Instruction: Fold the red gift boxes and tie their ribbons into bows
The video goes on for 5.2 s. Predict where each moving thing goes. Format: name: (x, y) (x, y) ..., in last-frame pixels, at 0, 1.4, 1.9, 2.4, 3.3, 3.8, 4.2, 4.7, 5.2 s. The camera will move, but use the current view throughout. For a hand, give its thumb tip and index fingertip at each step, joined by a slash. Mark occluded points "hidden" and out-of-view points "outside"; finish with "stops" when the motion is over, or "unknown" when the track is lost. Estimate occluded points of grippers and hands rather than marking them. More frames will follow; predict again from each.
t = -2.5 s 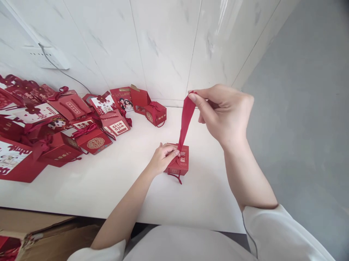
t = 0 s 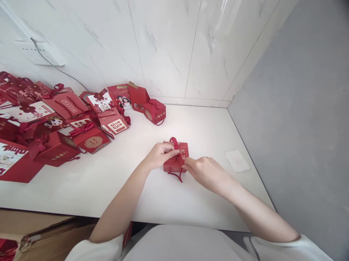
small red gift box with ribbon: (176, 158) (179, 160) (180, 160) (182, 162) (182, 160) (182, 160) (182, 161) (181, 159) (179, 156)
left hand: (181, 151)/(173, 159) (177, 151)/(179, 152) (177, 151)/(178, 153) (180, 153)/(181, 155) (180, 154)/(181, 156) (181, 154)/(181, 156) (181, 154)/(182, 155) (175, 156)/(175, 155) (167, 148)/(167, 147)
right hand: (188, 167)/(191, 173) (186, 149)/(187, 152) (184, 153)/(186, 150) (196, 156)/(191, 151) (195, 150)/(191, 140) (221, 127)/(207, 135) (189, 155)/(185, 152) (193, 152)/(190, 155) (194, 153)/(195, 158)

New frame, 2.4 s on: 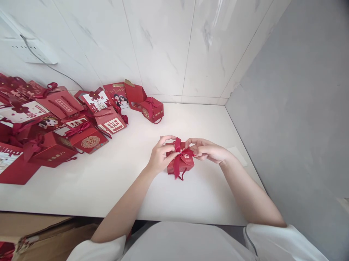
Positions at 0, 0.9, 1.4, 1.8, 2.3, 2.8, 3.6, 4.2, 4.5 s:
left hand: (178, 151)/(179, 153) (178, 151)/(178, 153) (178, 152)/(178, 154) (179, 152)/(180, 153) (172, 154)/(173, 153) (165, 146)/(165, 145) (166, 155)/(167, 146) (172, 156)/(165, 165) (166, 151)/(162, 159)
right hand: (193, 153)/(188, 149) (193, 147)/(188, 138) (218, 124)/(204, 132) (186, 152)/(182, 150) (191, 149)/(188, 153) (191, 150)/(192, 156) (188, 150)/(190, 153) (185, 145)/(190, 151) (187, 145)/(190, 150)

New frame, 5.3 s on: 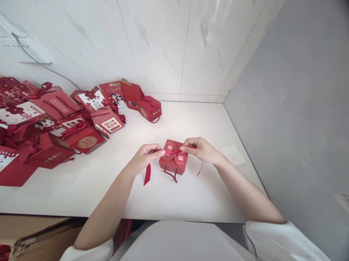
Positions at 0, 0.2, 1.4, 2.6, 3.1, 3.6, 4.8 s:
left hand: (167, 151)/(164, 157) (166, 150)/(160, 158) (165, 152)/(157, 159) (166, 144)/(166, 149) (173, 146)/(171, 149) stops
right hand: (181, 149)/(183, 154) (181, 146)/(185, 152) (183, 147)/(190, 154) (181, 145)/(187, 152) (183, 150)/(183, 153) (179, 144)/(174, 149) (192, 141)/(187, 143)

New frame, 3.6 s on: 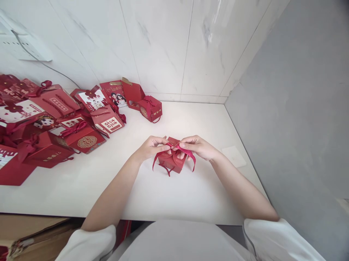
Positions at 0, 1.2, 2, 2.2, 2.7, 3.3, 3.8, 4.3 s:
left hand: (171, 148)/(171, 152) (172, 150)/(172, 152) (176, 152)/(176, 149) (176, 148)/(176, 147) (162, 150)/(156, 161) (171, 149)/(163, 157) stops
right hand: (180, 145)/(175, 150) (193, 142)/(188, 144) (186, 145)/(181, 148) (185, 146)/(182, 149) (190, 149)/(186, 153) (183, 147)/(185, 147) (178, 147)/(192, 155) (182, 157)/(183, 159)

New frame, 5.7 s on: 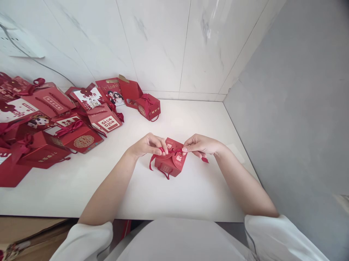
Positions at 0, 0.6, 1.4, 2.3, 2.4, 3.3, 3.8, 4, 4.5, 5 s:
small red gift box with ribbon: (171, 157) (169, 156) (167, 155) (170, 151) stops
left hand: (162, 155)/(161, 156) (169, 146)/(168, 150) (168, 146)/(169, 149) (168, 145)/(168, 143) (168, 145)/(168, 143) (170, 144)/(172, 143) (168, 146)/(170, 147) (170, 145)/(171, 146) (170, 145)/(171, 145) (168, 147)/(172, 146)
right hand: (182, 151)/(185, 156) (181, 149)/(184, 154) (177, 148)/(174, 152) (175, 146)/(172, 146) (175, 145)/(172, 146) (173, 147)/(176, 142) (173, 147)/(175, 139) (174, 148)/(175, 144) (173, 148)/(173, 145) (172, 145)/(172, 136)

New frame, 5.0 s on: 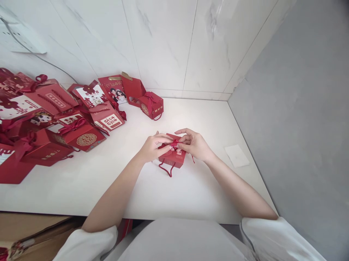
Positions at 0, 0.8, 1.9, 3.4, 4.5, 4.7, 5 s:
left hand: (172, 147)/(176, 146) (173, 141)/(173, 149) (174, 148)/(174, 147) (159, 150)/(153, 156) (158, 141)/(159, 146) (163, 141)/(160, 147) (167, 145)/(165, 149)
right hand: (176, 145)/(176, 135) (177, 147)/(180, 146) (177, 147)/(178, 149) (183, 144)/(191, 150) (180, 145)/(187, 150) (182, 144)/(187, 149) (184, 148)/(182, 150)

